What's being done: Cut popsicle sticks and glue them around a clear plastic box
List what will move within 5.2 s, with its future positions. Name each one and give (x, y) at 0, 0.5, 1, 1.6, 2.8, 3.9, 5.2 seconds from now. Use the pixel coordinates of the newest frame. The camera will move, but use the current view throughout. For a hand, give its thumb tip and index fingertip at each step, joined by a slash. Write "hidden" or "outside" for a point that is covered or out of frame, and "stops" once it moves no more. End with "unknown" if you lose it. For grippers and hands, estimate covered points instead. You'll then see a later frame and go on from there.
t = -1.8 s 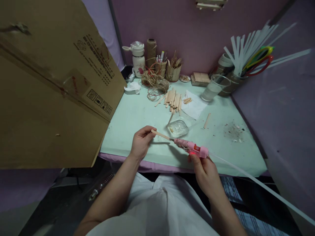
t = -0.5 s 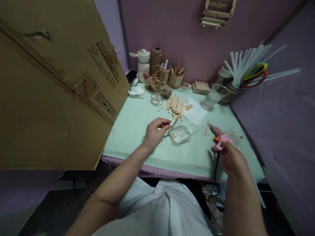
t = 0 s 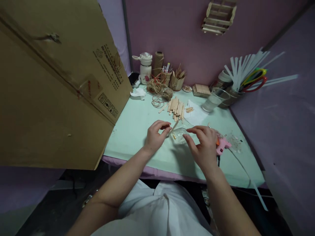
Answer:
wooden popsicle stick: (170, 128) (176, 128) (181, 132) (184, 137) (185, 137) (185, 134) (187, 134)
left hand: (171, 127)/(172, 126) (175, 130)/(176, 128) (181, 133)/(183, 130) (172, 128)/(184, 124) (180, 132)/(183, 135) (181, 132)/(183, 135) (184, 135)/(184, 136)
right hand: (184, 134)/(187, 132) (187, 134)/(188, 137) (184, 133)/(187, 132) (190, 135)/(192, 137) (190, 134)/(192, 135) (190, 131)/(192, 132) (186, 134)/(190, 130)

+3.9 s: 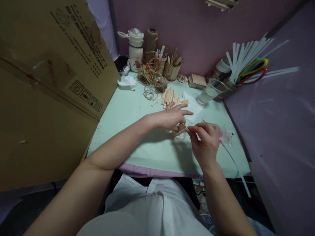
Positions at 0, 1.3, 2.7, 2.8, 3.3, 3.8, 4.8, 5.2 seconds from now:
left hand: (177, 129)/(178, 132) (179, 132)/(179, 133) (177, 131)/(180, 131) (178, 130)/(180, 131) (177, 130)/(180, 130) (177, 130)/(180, 131) (178, 130)/(181, 131) (180, 132)/(191, 122)
right hand: (187, 128)/(189, 130) (182, 131)/(186, 127) (178, 134)/(188, 123) (178, 134)/(188, 123) (178, 135)/(189, 123) (178, 134)/(189, 123) (178, 135)/(190, 122) (185, 132)/(190, 122)

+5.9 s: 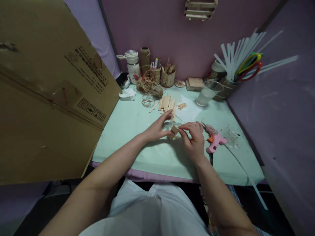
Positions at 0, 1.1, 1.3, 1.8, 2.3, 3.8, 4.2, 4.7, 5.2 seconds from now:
wooden popsicle stick: (176, 132) (175, 132) (176, 132) (176, 132) (176, 132) (173, 112) stops
clear plastic box: (174, 128) (176, 128) (178, 129) (178, 129) (182, 128) (181, 121) stops
left hand: (174, 135)/(173, 108) (173, 140)/(173, 110) (170, 139)/(172, 112) (170, 137)/(172, 112) (170, 135)/(173, 113) (167, 123)/(169, 116) stops
right hand: (180, 128)/(178, 131) (181, 128)/(180, 124) (191, 130)/(194, 123) (177, 143)/(174, 140) (179, 136)/(195, 117) (171, 121)/(196, 118) (171, 122)/(195, 118) (172, 122)/(194, 119) (174, 122)/(197, 117)

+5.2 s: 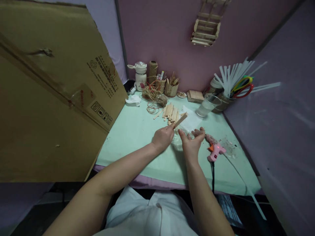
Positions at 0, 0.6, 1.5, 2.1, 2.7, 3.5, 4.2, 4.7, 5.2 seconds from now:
wooden popsicle stick: (180, 121) (179, 119) (181, 120) (188, 128) (182, 131) (187, 137) (183, 138) (183, 138) (184, 136)
clear plastic box: (185, 130) (184, 130) (183, 131) (185, 129) (179, 131) (178, 131) (176, 133) (176, 132) (180, 133)
left hand: (172, 131)/(175, 124) (172, 130)/(175, 123) (173, 128)/(174, 125) (181, 137)/(178, 122) (180, 137)/(175, 121) (179, 143)/(173, 118) (180, 142)/(176, 114) (180, 141)/(175, 114) (181, 139)/(181, 132)
right hand: (180, 129)/(200, 126) (183, 127)/(198, 124) (196, 128)/(197, 125) (207, 128)/(192, 125) (198, 129)/(188, 126) (192, 133)/(188, 130) (186, 134)/(183, 135) stops

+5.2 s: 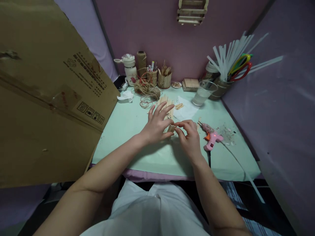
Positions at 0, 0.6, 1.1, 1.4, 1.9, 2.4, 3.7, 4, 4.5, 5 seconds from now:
wooden popsicle stick: (173, 129) (172, 130) (172, 131) (172, 131) (172, 137) (171, 138) (173, 134) stops
left hand: (173, 132)/(172, 125) (172, 131)/(171, 131) (169, 134)/(170, 132) (170, 134)/(171, 133) (173, 137)/(172, 137) (171, 138)/(171, 138) (171, 135)/(171, 135) stops
right hand: (176, 127)/(174, 126) (176, 126)/(174, 129) (182, 130)/(180, 126) (175, 135)/(173, 134) (177, 137)/(175, 139) (175, 138)/(174, 141) (178, 130)/(175, 127) (178, 128)/(175, 129) (177, 127)/(174, 129) (182, 128)/(178, 125)

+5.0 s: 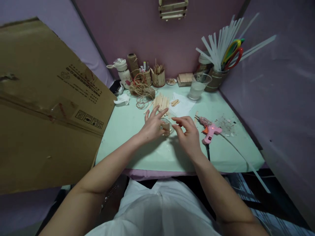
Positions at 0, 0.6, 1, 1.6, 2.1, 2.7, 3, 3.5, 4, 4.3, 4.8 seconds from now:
wooden popsicle stick: (168, 130) (161, 123) (159, 124) (160, 128) (161, 132) (157, 127) stops
clear plastic box: (167, 127) (164, 123) (163, 123) (161, 124) (163, 126) (165, 129) stops
left hand: (167, 132)/(168, 130) (163, 123)/(161, 120) (162, 125)/(161, 122) (159, 129)/(159, 127) (159, 136)/(156, 107) (157, 133)/(156, 112) (150, 129)/(153, 119) (154, 135)/(156, 127) (154, 135)/(155, 125) (142, 115)/(144, 113) (141, 113)/(142, 113)
right hand: (175, 124)/(171, 121) (172, 128)/(170, 131) (170, 130)/(171, 134) (180, 126)/(177, 132) (179, 119)/(176, 119) (175, 128)/(176, 121) (175, 133)/(183, 121) (172, 134)/(178, 120) (172, 136)/(179, 123) (175, 135)/(180, 125) (186, 138)/(188, 133)

